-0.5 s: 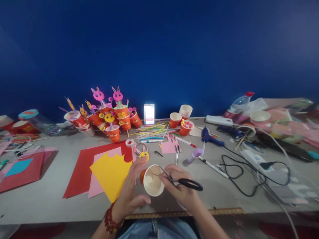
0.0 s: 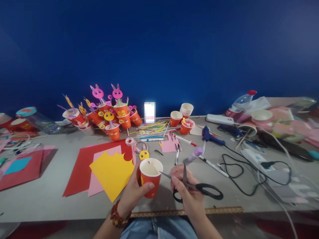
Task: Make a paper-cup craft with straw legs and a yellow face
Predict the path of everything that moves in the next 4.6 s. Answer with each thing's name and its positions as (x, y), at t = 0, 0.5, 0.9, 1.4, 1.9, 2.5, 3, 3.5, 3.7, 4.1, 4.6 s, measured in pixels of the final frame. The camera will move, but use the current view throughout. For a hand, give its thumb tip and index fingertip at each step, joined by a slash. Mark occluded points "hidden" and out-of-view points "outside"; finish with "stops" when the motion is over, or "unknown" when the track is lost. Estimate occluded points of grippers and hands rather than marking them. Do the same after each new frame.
red-orange paper cup: (150, 177) (149, 177) (148, 177) (148, 178) (147, 178) (147, 177) (144, 167) (142, 176) (137, 169) (143, 171) (139, 166)
black-handled scissors: (186, 185) (180, 197) (178, 196) (176, 196) (174, 194) (172, 192) (170, 190) (170, 204) (168, 186) (168, 194) (168, 184)
left hand: (151, 182)/(145, 162) (150, 178)/(144, 160) (149, 177)/(142, 159) (149, 175)/(143, 162) (148, 175)/(144, 169) (147, 176)/(148, 173) (144, 177)/(149, 174) (142, 181)/(145, 180) (142, 181)/(149, 173) (143, 178)/(146, 177) (140, 178)/(147, 174)
right hand: (173, 176)/(172, 184) (167, 188)/(161, 187) (165, 186)/(159, 186) (163, 186)/(157, 187) (162, 185)/(155, 184) (160, 184)/(154, 186) (158, 181)/(152, 180) (156, 191)/(147, 191) (157, 179)/(151, 181) (156, 184)/(149, 185) (156, 176)/(151, 177)

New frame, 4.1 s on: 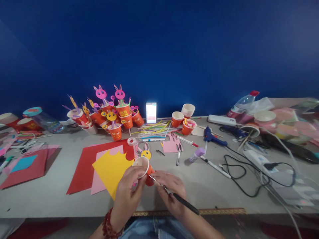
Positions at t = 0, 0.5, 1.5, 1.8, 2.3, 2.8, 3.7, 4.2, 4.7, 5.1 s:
red-orange paper cup: (145, 170) (141, 165) (145, 160) (146, 155) (147, 155) (147, 156) (138, 158) (134, 166) (131, 185) (134, 192)
black-handled scissors: (170, 193) (169, 183) (170, 181) (168, 182) (168, 182) (166, 190) (167, 187) (166, 187) (163, 176) (161, 177)
left hand: (145, 177)/(148, 176) (142, 177)/(149, 173) (145, 171)/(146, 168) (144, 171)/(145, 171) (143, 171)/(146, 173) (142, 170)/(144, 168) (129, 169)/(124, 154) (141, 175)/(140, 161) (146, 185)/(128, 170) (144, 186)/(127, 182)
right hand: (158, 183)/(151, 184) (158, 175)/(153, 176) (158, 171)/(152, 169) (157, 174)/(151, 173) (156, 175)/(150, 175) (153, 178)/(146, 178) (153, 178)/(148, 181) (152, 180)/(149, 189) (152, 170)/(150, 184) (153, 170)/(152, 186)

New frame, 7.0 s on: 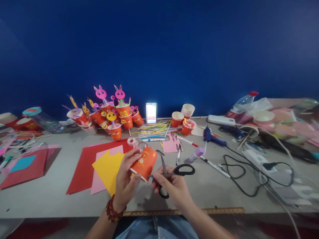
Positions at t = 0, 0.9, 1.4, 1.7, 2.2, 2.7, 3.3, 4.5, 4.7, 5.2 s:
red-orange paper cup: (144, 163) (152, 175) (156, 194) (156, 207) (152, 213) (152, 214) (151, 196) (152, 195) (151, 195) (154, 198)
black-handled scissors: (166, 175) (171, 179) (175, 189) (176, 193) (181, 205) (178, 205) (174, 193) (174, 195) (172, 187) (179, 190)
left hand: (141, 173)/(141, 156) (149, 178)/(154, 164) (151, 185)/(159, 171) (151, 191)/(163, 181) (153, 188)/(162, 187) (157, 206)/(158, 191) (150, 193)/(155, 183) (148, 193)/(157, 181) (151, 191)/(158, 182) (154, 196)/(159, 175)
right hand: (153, 173)/(155, 180) (156, 175)/(154, 182) (160, 186)/(157, 193) (164, 192)/(160, 199) (161, 197)/(160, 196) (159, 205)/(158, 201) (159, 189)/(158, 199) (160, 189)/(156, 195) (159, 184)/(160, 197) (162, 186)/(161, 194)

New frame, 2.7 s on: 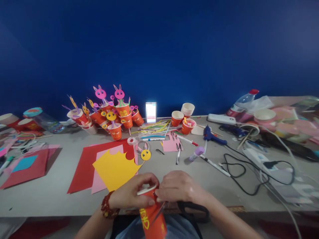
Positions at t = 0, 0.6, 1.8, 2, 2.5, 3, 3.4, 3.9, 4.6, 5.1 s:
red-orange paper cup: (152, 212) (151, 195) (151, 194) (151, 193) (154, 196) (155, 189) (157, 181) (157, 186) (158, 200) (155, 186)
black-handled scissors: (177, 204) (173, 192) (173, 193) (172, 186) (178, 188) (184, 199) (179, 192) (178, 190) (179, 195) (179, 187)
left hand: (156, 205)/(157, 190) (149, 192)/(155, 182) (148, 192)/(157, 180) (151, 190)/(157, 181) (154, 195)/(158, 174) (158, 196)/(160, 175) (154, 186)/(159, 178) (156, 192)/(161, 182) (162, 206)/(165, 195) (160, 198)/(161, 175)
right hand: (158, 204)/(157, 200) (158, 187)/(157, 198) (159, 188)/(156, 193) (158, 183)/(159, 196) (162, 185)/(160, 193) (164, 189)/(167, 200) (161, 185)/(165, 197) (162, 188)/(166, 201) (161, 193)/(163, 207) (162, 185)/(165, 194)

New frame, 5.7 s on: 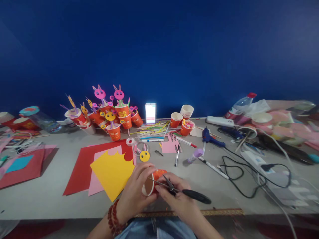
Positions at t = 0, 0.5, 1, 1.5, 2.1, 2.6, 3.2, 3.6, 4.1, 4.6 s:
red-orange paper cup: (155, 181) (153, 177) (151, 174) (157, 171) (147, 168) (139, 170) (142, 187) (141, 192) (142, 196) (141, 197)
black-handled scissors: (175, 191) (172, 187) (172, 181) (180, 189) (185, 193) (179, 189) (175, 189) (174, 188) stops
left hand: (152, 189)/(157, 170) (152, 182)/(156, 169) (151, 179)/(157, 170) (152, 183)/(148, 166) (151, 181)/(143, 156) (147, 177)/(138, 161) (153, 185)/(135, 178) (155, 194)/(135, 183) (153, 200)/(141, 189) (155, 203)/(139, 183)
right hand: (157, 184)/(157, 188) (157, 183)/(159, 187) (157, 179)/(159, 185) (166, 179)/(165, 187) (169, 182)/(168, 193) (165, 177)/(165, 189) (164, 172)/(160, 188) (163, 174)/(160, 186) (162, 177)/(159, 189) (162, 177)/(162, 195)

